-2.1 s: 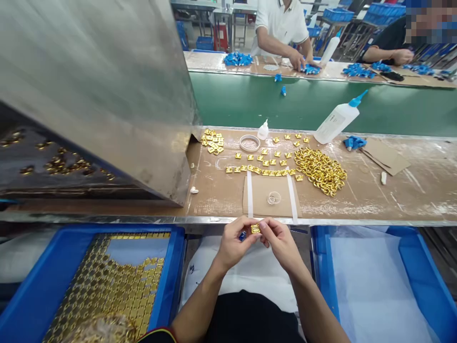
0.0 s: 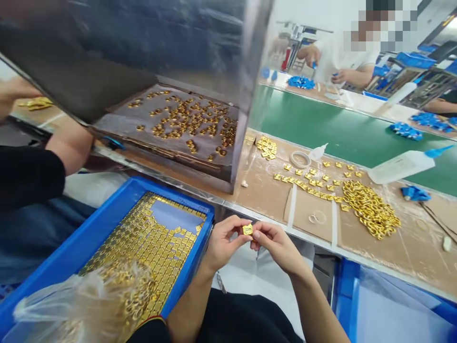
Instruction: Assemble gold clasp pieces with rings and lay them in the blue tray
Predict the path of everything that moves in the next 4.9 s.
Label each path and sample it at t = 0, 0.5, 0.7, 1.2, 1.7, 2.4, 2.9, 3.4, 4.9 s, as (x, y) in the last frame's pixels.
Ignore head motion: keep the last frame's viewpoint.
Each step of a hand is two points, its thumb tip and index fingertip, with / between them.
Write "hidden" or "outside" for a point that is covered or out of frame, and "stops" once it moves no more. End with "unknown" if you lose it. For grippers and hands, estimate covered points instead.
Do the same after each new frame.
square gold clasp piece: (248, 230) (267, 220) (268, 216) (280, 221) (285, 224) (288, 227) (286, 226) (285, 226) (273, 228)
gold ring: hidden hidden (282, 231) (300, 223) (297, 222) (295, 225) (290, 224) (288, 224) (278, 226)
left hand: (252, 238)/(252, 225) (270, 224)/(270, 213) (270, 217)/(268, 211) (279, 221)/(278, 216) (286, 228)/(284, 220) (293, 231)/(285, 222) (292, 232)/(285, 225) (291, 232)/(284, 226) (275, 230)/(273, 226)
right hand: (250, 232)/(250, 242) (275, 228)/(270, 233) (283, 231)/(280, 230) (303, 222)/(298, 219) (303, 227)/(297, 218) (298, 226)/(295, 222) (291, 225)/(288, 227) (288, 225)/(288, 233) (281, 225)/(279, 229)

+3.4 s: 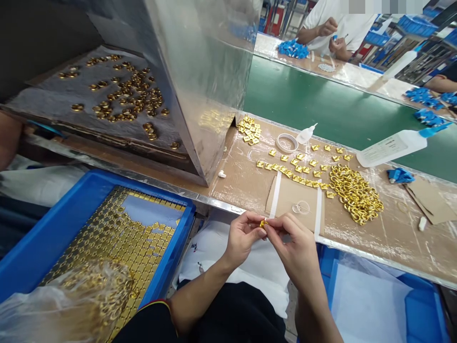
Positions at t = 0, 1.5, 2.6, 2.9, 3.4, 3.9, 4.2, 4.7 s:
square gold clasp piece: (262, 224) (247, 229) (247, 231) (247, 234) (246, 237) (248, 246) (244, 238) (246, 234)
gold ring: (265, 222) (252, 227) (252, 229) (253, 230) (251, 234) (254, 240) (251, 236) (253, 231)
left hand: (267, 232)/(262, 223) (246, 234)/(248, 224) (245, 225)/(247, 239) (246, 231)/(247, 239) (249, 237)/(242, 241) (253, 249)/(241, 245) (247, 235)/(243, 242) (247, 229)/(246, 239)
right hand: (265, 223)/(265, 231) (254, 227)/(253, 230) (255, 232)/(253, 235) (256, 234)/(254, 236) (257, 237)/(254, 240) (259, 244)/(256, 243) (257, 240)/(254, 240) (258, 236)/(254, 240)

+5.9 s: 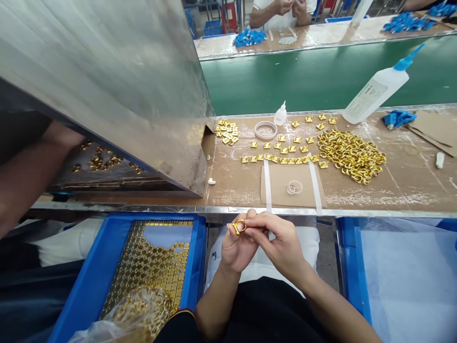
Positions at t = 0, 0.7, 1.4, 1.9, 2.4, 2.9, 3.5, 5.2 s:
square gold clasp piece: (236, 229) (234, 232) (234, 258) (240, 255) (249, 252) (253, 246) (256, 246) (223, 294)
gold ring: (241, 226) (239, 229) (237, 251) (241, 250) (248, 242) (254, 238) (257, 239) (219, 284)
left hand: (232, 222)/(241, 232) (229, 225)/(238, 237) (233, 263)/(232, 254) (241, 264)/(235, 252) (255, 254)/(254, 249) (260, 245)/(260, 244) (263, 245)/(262, 246) (234, 292)/(225, 295)
right hand: (247, 227)/(243, 228) (243, 233)/(242, 240) (241, 249)/(237, 252) (242, 246)/(241, 252) (251, 253)/(247, 231) (258, 245)/(251, 228) (261, 244)/(256, 228) unknown

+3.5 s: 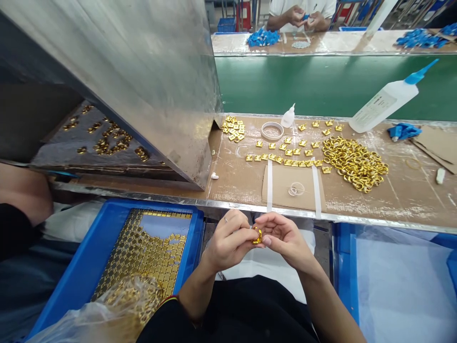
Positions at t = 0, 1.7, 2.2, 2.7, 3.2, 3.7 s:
square gold clasp piece: (256, 241) (222, 283) (235, 289) (236, 242) (248, 217) (256, 214)
gold ring: (258, 234) (219, 273) (233, 278) (242, 237) (255, 214) (264, 211)
left hand: (263, 240)/(262, 241) (233, 282)/(223, 284) (244, 287)/(235, 288) (247, 254)/(235, 241) (246, 209)/(254, 224) (252, 204)/(263, 218)

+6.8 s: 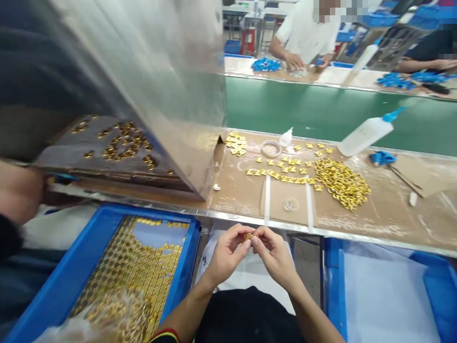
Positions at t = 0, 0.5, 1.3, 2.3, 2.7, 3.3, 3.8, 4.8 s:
square gold clasp piece: (249, 236) (283, 229) (281, 216) stops
thin glue applicator stick: hidden hidden (298, 201) (298, 212) (291, 212) (289, 213) stops
left hand: (252, 242)/(257, 234) (287, 235)/(286, 228) (284, 220)/(283, 215) (284, 219)/(282, 214) stops
right hand: (251, 236)/(251, 245) (295, 223)/(289, 234) (302, 202)/(294, 201) (309, 213)/(304, 211) (298, 211)/(292, 211) (294, 213)/(288, 211) stops

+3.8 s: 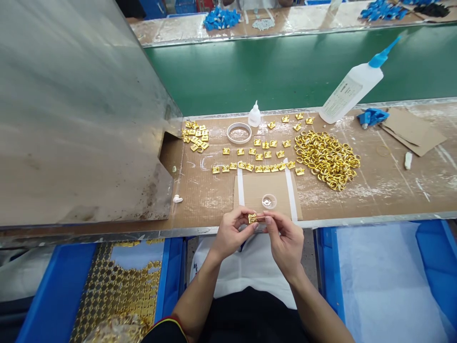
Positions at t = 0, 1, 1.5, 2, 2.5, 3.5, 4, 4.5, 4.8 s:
thin glue applicator stick: (262, 217) (261, 218) (262, 218) (261, 218) (266, 215) (276, 199) (264, 217) stops
right hand: (267, 217)/(260, 214) (266, 219)/(260, 218) (267, 218)/(260, 217) (267, 218)/(260, 217) (275, 214)/(269, 213) (285, 196)/(280, 197) (270, 218)/(264, 217) stops

